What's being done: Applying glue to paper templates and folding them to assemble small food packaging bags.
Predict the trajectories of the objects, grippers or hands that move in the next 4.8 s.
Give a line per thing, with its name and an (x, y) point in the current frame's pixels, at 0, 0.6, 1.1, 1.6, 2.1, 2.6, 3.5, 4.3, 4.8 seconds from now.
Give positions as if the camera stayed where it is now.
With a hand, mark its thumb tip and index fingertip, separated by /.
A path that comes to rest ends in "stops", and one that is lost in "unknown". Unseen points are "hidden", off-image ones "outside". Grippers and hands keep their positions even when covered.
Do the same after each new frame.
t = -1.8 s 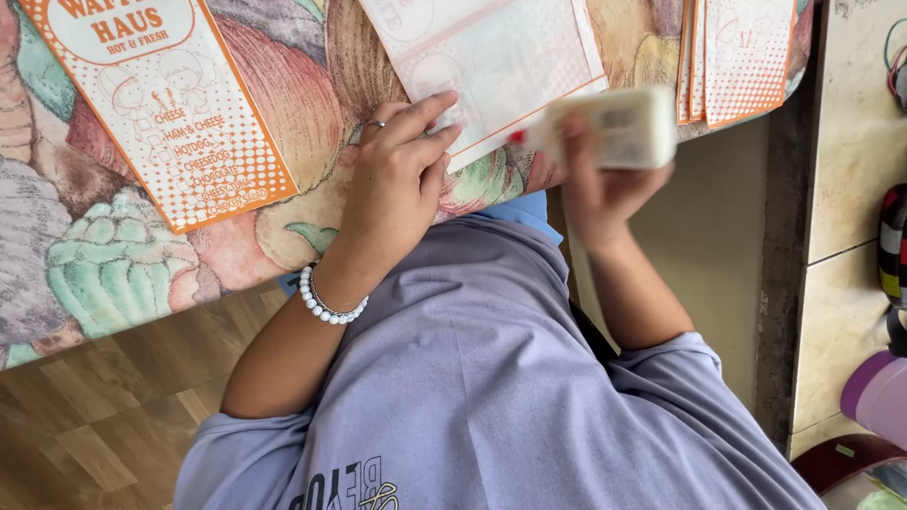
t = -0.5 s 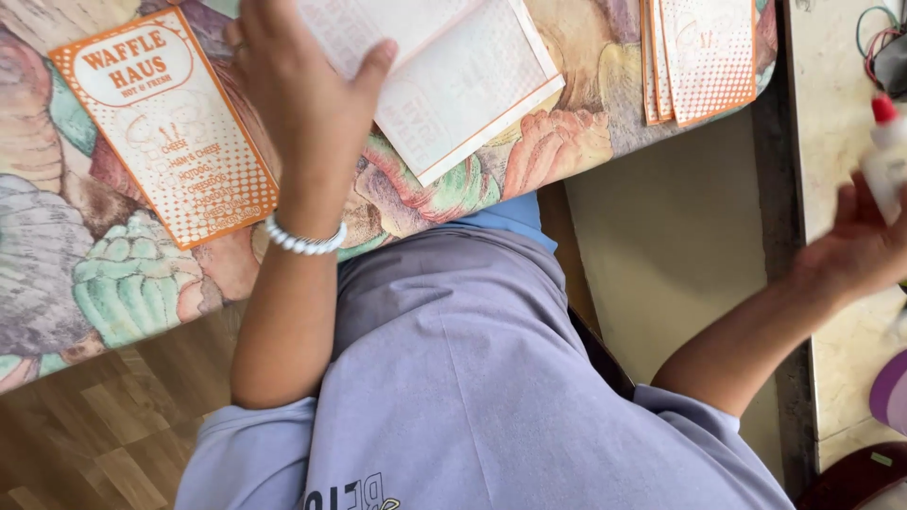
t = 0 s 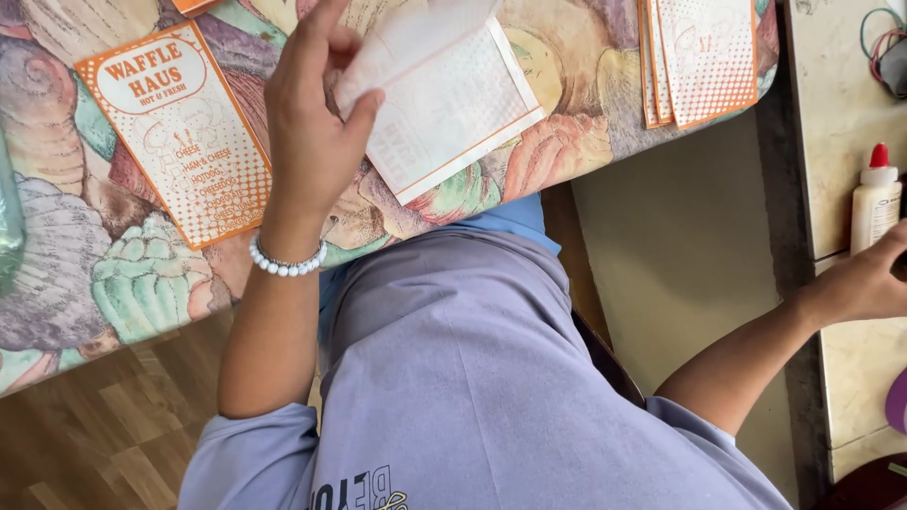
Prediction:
orange and white Waffle Haus paper bag: (432, 92) (480, 115) (464, 158) (446, 164) (397, 148) (439, 142) (446, 104) (452, 120) (459, 120)
left hand: (379, 91)/outside (437, 131)/(427, 43) (411, 173)/(381, 98) (351, 136)/(347, 134) (279, 142)/(278, 132) (359, 116)/(349, 113) (274, 108)/(282, 95) (383, 154)/(381, 95) (414, 183)/(398, 119)
right hand: outside (840, 143)/(867, 138) (474, 111)/outside (494, 119)/(623, 1) (447, 114)/(467, 48) (481, 138)/outside (527, 32)/outside (481, 38)/(479, 18) (487, 76)/(474, 31)

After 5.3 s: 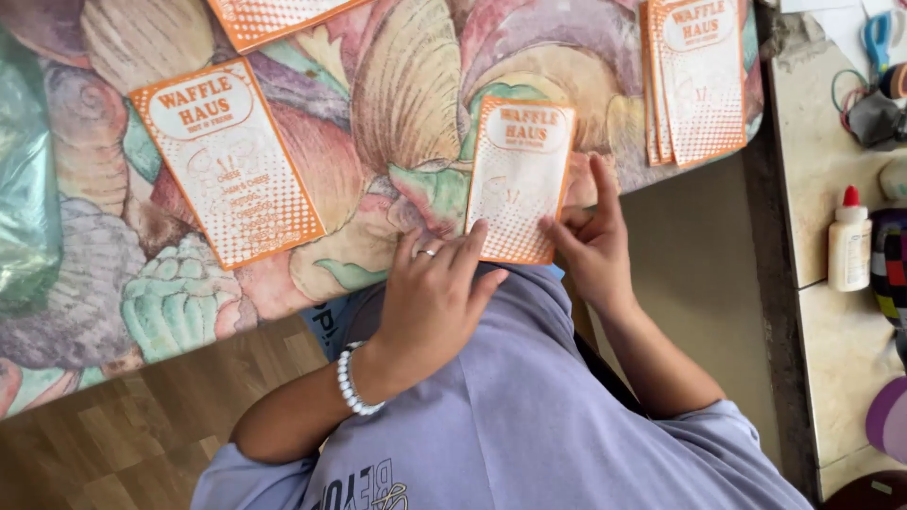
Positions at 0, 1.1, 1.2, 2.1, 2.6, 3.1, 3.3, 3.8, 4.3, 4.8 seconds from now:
white glue bottle with red cap: (849, 246) (849, 246) (849, 246) (849, 246) (849, 246) (849, 246) (847, 247) (866, 245) (888, 158) (523, 166)
orange and white Waffle Haus paper bag: (519, 181) (685, 90) stops
orange and white Waffle Haus paper bag: (227, 163) (233, 196) (243, 205) (429, 169) (455, 126) (482, 101) stops
left hand: (506, 278)/(484, 221) (315, 277)/(307, 249) (310, 277)/(300, 251) (338, 248)/(313, 220) (408, 175)/(439, 132) (429, 169)/(451, 116) (428, 164)/(449, 119) (427, 175)/(446, 124) (431, 175)/(442, 119) (433, 187)/(436, 117)
right hand: (550, 224)/(609, 166) (463, 227)/(464, 180) (447, 240)/(447, 191) (432, 187)/(439, 131) (462, 191)/(439, 148) (696, 162)/(746, 113) (832, 253)/(889, 238) (849, 262)/(873, 255) (906, 167)/outside (484, 179)/(524, 149)

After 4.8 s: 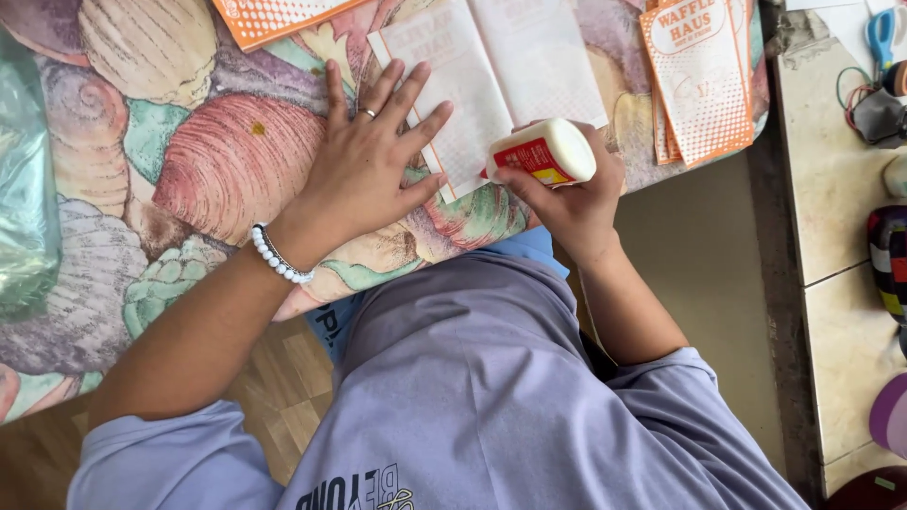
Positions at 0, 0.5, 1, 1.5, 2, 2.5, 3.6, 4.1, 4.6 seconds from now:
white glue bottle with red cap: (541, 154) (538, 171) (547, 170) (560, 170) (555, 172) (611, 140) (527, 214) (539, 206) (603, 158)
orange and white Waffle Haus paper bag: (490, 78) (490, 78) (490, 78) (490, 78) (490, 78) (490, 78) (461, 119) stops
left hand: (448, 177)/(451, 105) (445, 181)/(449, 105) (445, 183)/(449, 106) (444, 183)/(447, 107) (445, 181)/(447, 106) (449, 183)/(450, 107) (459, 224)/(450, 195) stops
right hand: (502, 168)/(543, 137) (506, 162)/(543, 167) (517, 163)/(557, 161) (531, 164)/(585, 162) (529, 169)/(594, 165) (598, 130)/(621, 145) (498, 219)/(533, 189) (519, 205)/(549, 182) (579, 158)/(637, 154)

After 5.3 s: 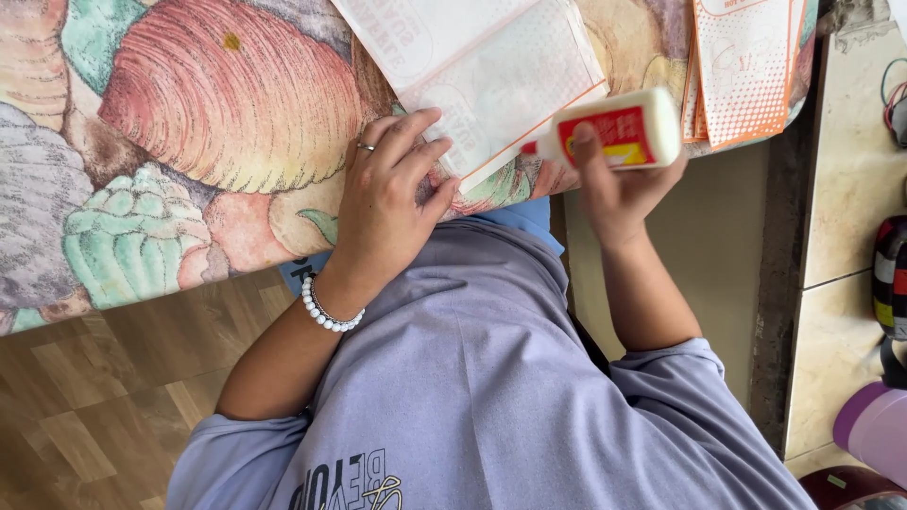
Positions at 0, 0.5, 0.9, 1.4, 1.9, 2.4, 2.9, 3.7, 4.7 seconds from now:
white glue bottle with red cap: (612, 135) (689, 87) (896, 174) (860, 249) stops
orange and white Waffle Haus paper bag: (476, 64) (479, 61) (479, 57) (499, 87) (521, 100) (538, 124) (457, 133) (372, 163) (435, 104)
left hand: (455, 176)/(447, 142) (457, 174)/(449, 143) (417, 57)/outside (442, 87)/outside (468, 74)/outside (506, 160)/(472, 158) (375, 124)/(365, 113) (289, 184)/(267, 179) (255, 97)/(258, 78)
right hand: (590, 124)/(636, 120) (675, 65)/(686, 87) outside/(904, 189) (875, 269)/(873, 271) outside (591, 100)/outside (495, 98)/outside (414, 148)/(428, 107) (562, 51)/outside

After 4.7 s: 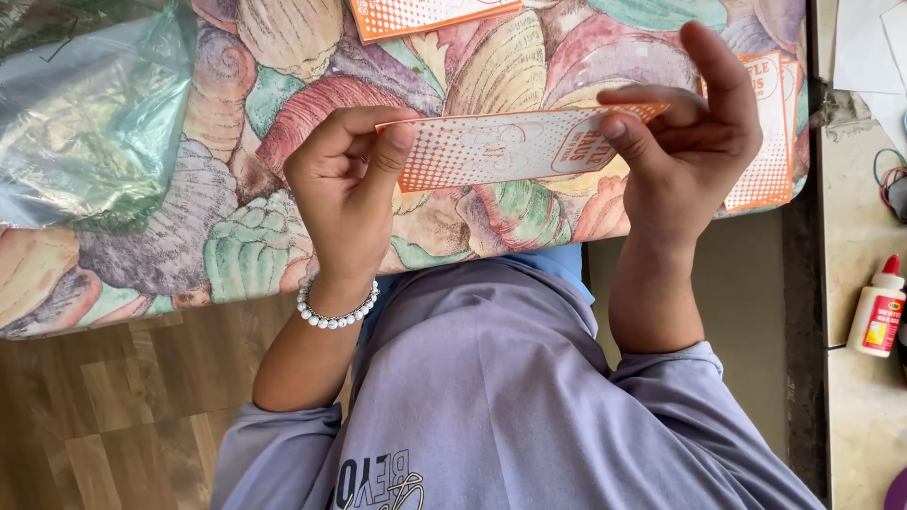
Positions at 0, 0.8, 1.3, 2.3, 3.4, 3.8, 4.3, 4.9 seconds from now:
orange and white Waffle Haus paper bag: (510, 147) (525, 160) (530, 145) (554, 153) (757, 132) (759, 134) (752, 131) (804, 105)
stack of finished Waffle Haus bags: (762, 146) (762, 146) (762, 146) (762, 146) (758, 134) (761, 138) (755, 134) (804, 108)
left hand: (406, 128)/(405, 119) (416, 132)/(412, 121) (457, 145)/(452, 97) (529, 219)/(506, 161) (739, 135)/(709, 76) (720, 141)/(719, 88) (749, 152)/(722, 91) (750, 116)/(749, 29)
right hand: (606, 115)/(698, 37) (627, 111)/(709, 49) (591, 81)/(602, 70) (625, 208)/(669, 165) (771, 138)/(806, 123) (778, 134)/(797, 141) (774, 126)/(843, 107) (812, 119)/(856, 97)

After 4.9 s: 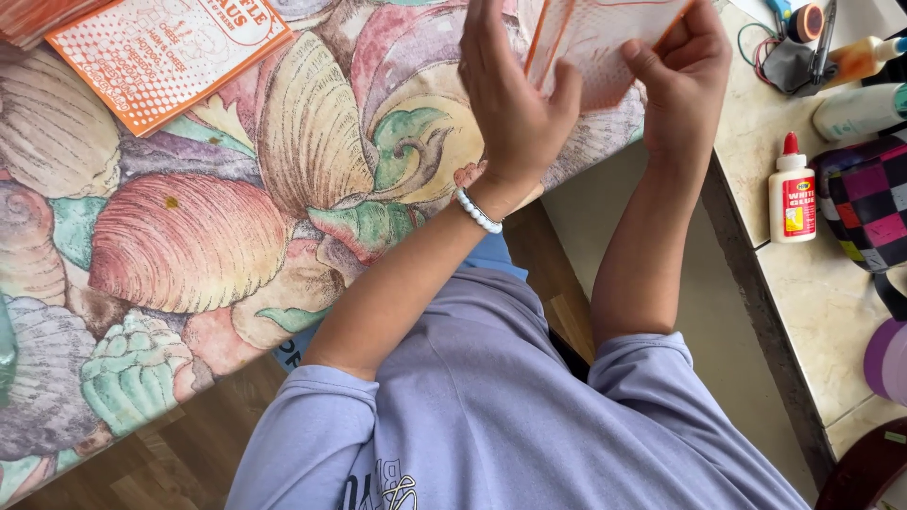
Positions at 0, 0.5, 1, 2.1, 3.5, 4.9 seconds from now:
orange and white Waffle Haus paper bag: (602, 35) (589, 36) (578, 55) (522, 60) (522, 60) (551, 45)
stack of finished Waffle Haus bags: (595, 42) (585, 38) (575, 59) (523, 62) (523, 62) (550, 49)
flat Waffle Haus paper template: (167, 50) (167, 50) (167, 50) (173, 61) hidden (289, 241)
left hand: (554, 66)/outside (557, 66)/(538, 37) (536, 84)/(488, 19) (165, 123)/(22, 64) (121, 140)/outside unknown
right hand: (617, 46)/(649, 9) (576, 75)/(600, 14) (600, 62)/(599, 32) (130, 87)/(143, 78) unknown

